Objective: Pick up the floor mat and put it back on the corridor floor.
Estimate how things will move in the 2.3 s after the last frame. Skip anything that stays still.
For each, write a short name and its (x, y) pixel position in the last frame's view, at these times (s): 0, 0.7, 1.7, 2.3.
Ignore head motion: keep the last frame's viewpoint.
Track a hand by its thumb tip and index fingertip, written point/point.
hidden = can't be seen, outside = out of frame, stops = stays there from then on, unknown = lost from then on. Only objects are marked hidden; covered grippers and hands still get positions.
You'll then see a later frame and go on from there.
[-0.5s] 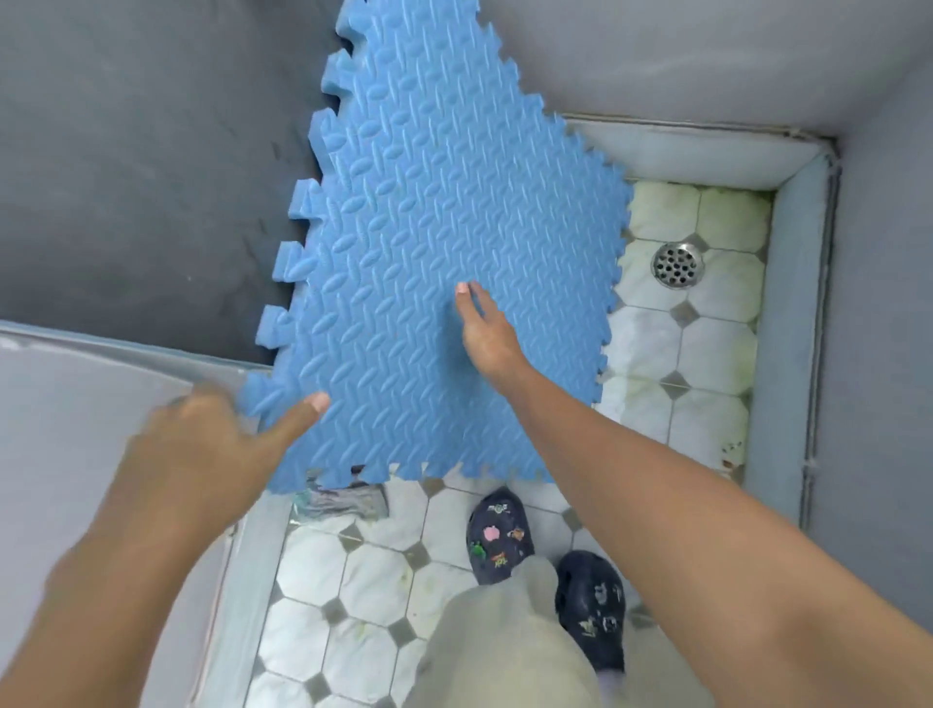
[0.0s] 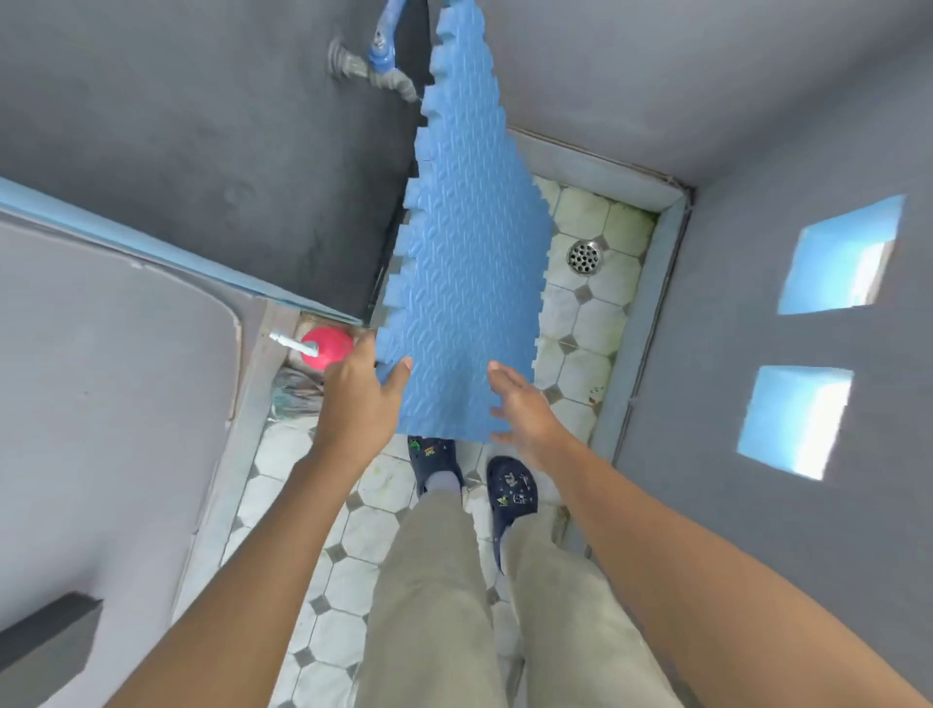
blue foam floor mat: (466, 263) (263, 632) outside outside
left hand: (407, 356)/(391, 351) outside outside outside
right hand: (489, 362)/(487, 363) (323, 492)/(398, 416) outside outside

